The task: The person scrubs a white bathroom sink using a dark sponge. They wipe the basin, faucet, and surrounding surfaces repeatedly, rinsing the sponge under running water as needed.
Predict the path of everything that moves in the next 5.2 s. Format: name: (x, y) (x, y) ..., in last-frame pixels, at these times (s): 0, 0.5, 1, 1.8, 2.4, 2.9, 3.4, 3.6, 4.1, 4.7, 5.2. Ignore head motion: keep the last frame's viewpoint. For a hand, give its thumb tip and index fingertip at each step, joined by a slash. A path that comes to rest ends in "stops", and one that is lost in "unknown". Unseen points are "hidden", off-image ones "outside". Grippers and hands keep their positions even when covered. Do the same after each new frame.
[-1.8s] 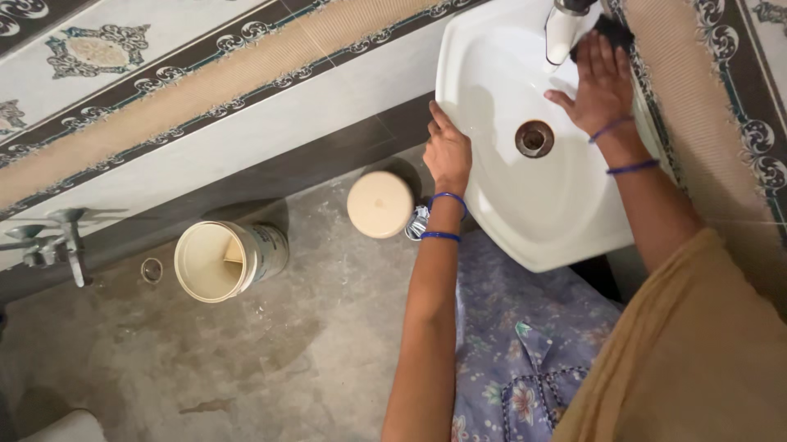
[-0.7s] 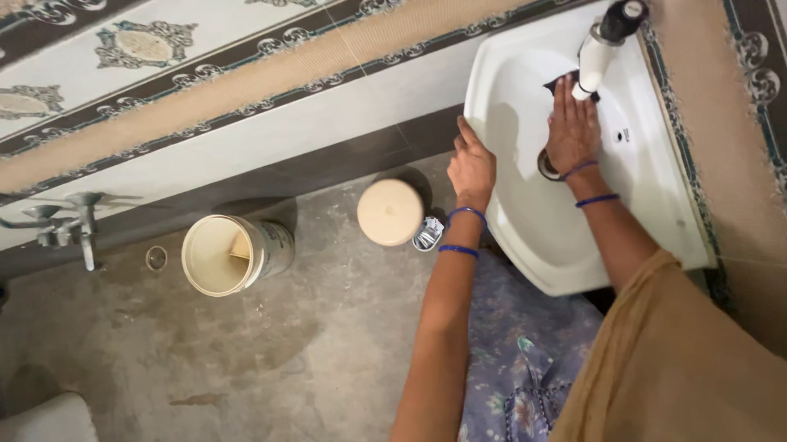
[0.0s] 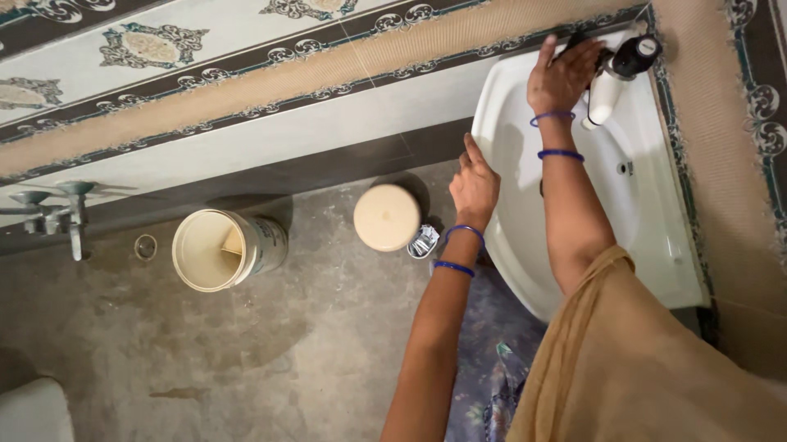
dark scrub sponge: (578, 44) (511, 73) (559, 69) (537, 244) (526, 177) (535, 107) (584, 167) (580, 160) (533, 105) (512, 202) (580, 256)
left hand: (484, 170)/(464, 135) (488, 169)/(464, 132) (483, 166)/(465, 132) (482, 141)/(469, 129) (483, 147)/(466, 127) (487, 152)/(469, 123) (483, 139)/(472, 121) (485, 141)/(473, 120) (502, 136)/(475, 118) (487, 133)/(476, 110) (486, 126)/(474, 110)
right hand: (552, 40)/(596, 37) (483, 97)/(502, 65) (502, 80)/(547, 56) (524, 267)/(522, 238) (502, 210)/(499, 184) (505, 138)/(523, 104) (530, 189)/(567, 158) (535, 180)/(565, 150) (503, 129)/(524, 94) (505, 225)/(507, 189) (554, 287)/(557, 270)

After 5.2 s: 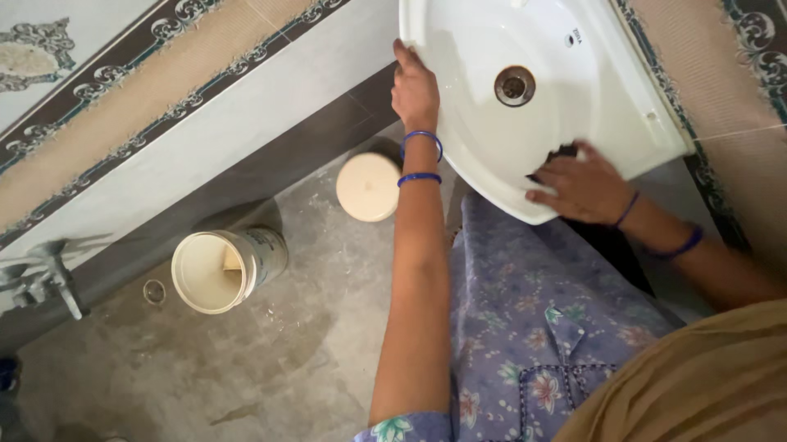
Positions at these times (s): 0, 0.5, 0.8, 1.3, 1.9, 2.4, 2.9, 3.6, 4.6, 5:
dark scrub sponge: (557, 160) (566, 24) (589, 120) (582, 73) outside outside outside outside outside (500, 7)
left hand: (413, 51)/(396, 38) (416, 56)/(403, 54) (418, 56)/(405, 55) (418, 59)/(408, 60) (420, 58)/(407, 55) (417, 57)/(405, 56) (414, 53)/(403, 54) (411, 53)/(404, 56) stops
right hand: (538, 201)/(538, 183) (556, 72)/(556, 42) (570, 162)/(575, 151) (568, 114)/(566, 91) (485, 37)/outside (454, 19)/outside (539, 35)/outside outside outside outside

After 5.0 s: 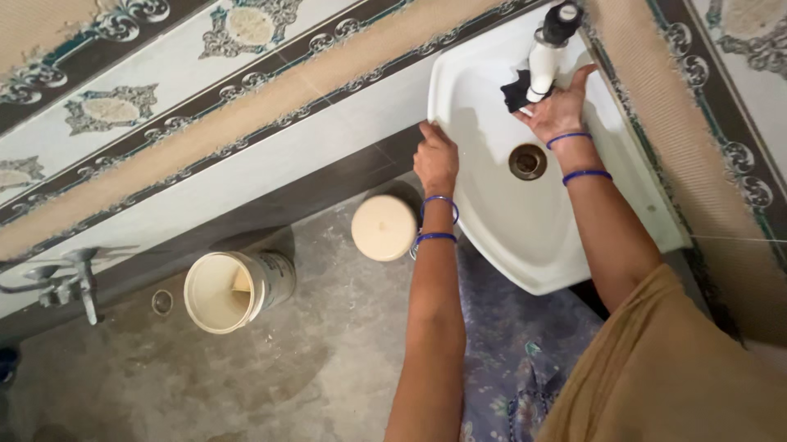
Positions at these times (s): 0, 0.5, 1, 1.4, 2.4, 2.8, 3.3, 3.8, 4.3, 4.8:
dark scrub sponge: (520, 92) (540, 105) (533, 104) (539, 105) (534, 106) (528, 103) (530, 109) (534, 113) (546, 85) (532, 52)
right hand: (598, 64)/(529, 66) (581, 101)/(552, 90) (552, 91)/(533, 87) (545, 100)/(534, 102) (544, 97)/(530, 97) (547, 99)/(537, 89) (546, 99)/(538, 91) (540, 102)/(527, 103) (544, 91)/(551, 71) (517, 86)/(523, 66)

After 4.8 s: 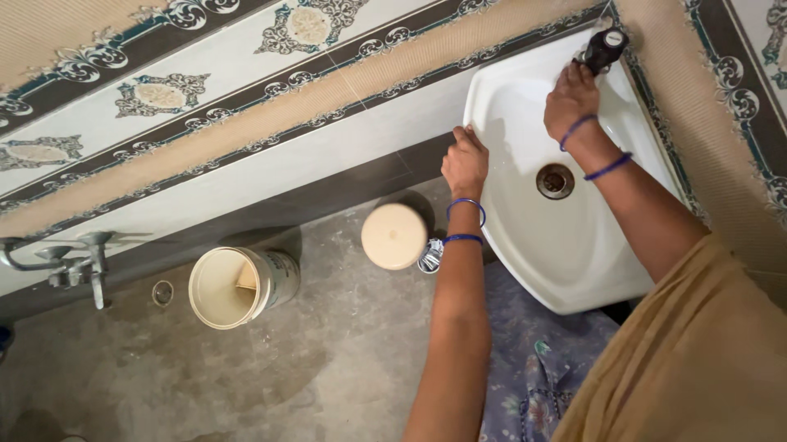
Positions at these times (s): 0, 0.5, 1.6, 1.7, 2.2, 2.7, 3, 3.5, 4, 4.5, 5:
dark scrub sponge: (574, 69) (582, 86) (506, 87) (500, 91) (488, 144) (522, 252) (506, 212) (508, 115) (574, 176) (528, 149) (563, 244)
left hand: (470, 129)/(465, 134) (471, 127)/(467, 133) (476, 125)/(470, 126) (473, 126)/(471, 124) (469, 127)/(470, 127) (474, 126)/(466, 119) (474, 125)/(467, 121) (477, 126)/(469, 121) (476, 125)/(467, 120) (479, 125)/(471, 119) (481, 119)/(472, 115)
right hand: (555, 101)/(564, 82) (542, 121)/(565, 92) (485, 107)/(488, 79) (483, 109)/(478, 84) (491, 148)/(489, 130) (521, 250)/(525, 233) (506, 224)/(508, 203) (494, 122)/(512, 90) (541, 177)/(569, 154) (501, 153)/(514, 126) (539, 254)/(554, 231)

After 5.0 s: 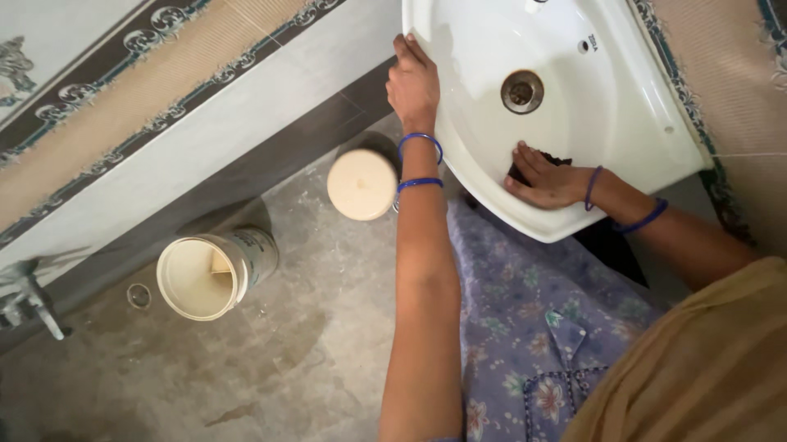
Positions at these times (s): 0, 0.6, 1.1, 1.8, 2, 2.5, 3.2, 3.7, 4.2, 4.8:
dark scrub sponge: (536, 167) (511, 70) (541, 132) (519, 170) (527, 175) (554, 105) (574, 145) (526, 127) (582, 121) (537, 148)
left hand: (413, 36)/(403, 32) (410, 36)/(401, 31) (413, 32)/(399, 26) (504, 189)/(500, 172) (525, 194)/(527, 166) (551, 129)/(540, 92) (592, 173)/(564, 134) (558, 151)/(513, 121) (595, 146)/(570, 110) (559, 161)/(530, 141)
right hand: (511, 185)/(525, 154) (477, 90)/(497, 43) (516, 148)/(546, 104) (531, 203)/(531, 187) (568, 184)/(559, 167) (650, 155)/(639, 132) (660, 156)/(653, 132) (667, 157)/(659, 134) (662, 154)/(655, 134) (673, 153)/(662, 133)

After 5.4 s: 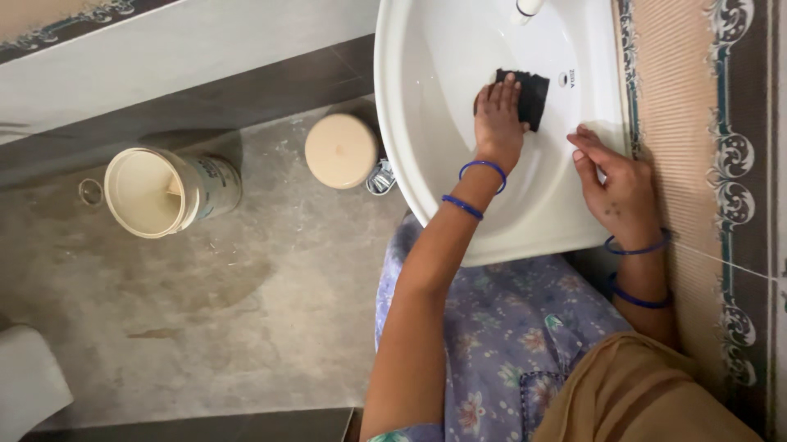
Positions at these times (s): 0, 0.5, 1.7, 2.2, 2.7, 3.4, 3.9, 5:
dark scrub sponge: (524, 98) (493, 98) (519, 101) (482, 56) (511, 76) (511, 110) (486, 74) (500, 40)
left hand: (524, 124)/(514, 83) (484, 129)/(475, 98) (513, 120)/(505, 86) (487, 79)/(471, 38) (513, 95)/(510, 61) (503, 124)/(507, 110) (468, 73)/(489, 65) (487, 41)/(489, 26)
right hand: (577, 151)/(574, 134) (580, 154)/(576, 134) (582, 154)/(577, 137) (581, 157)/(576, 140) (572, 143)/(567, 130) outside outside outside

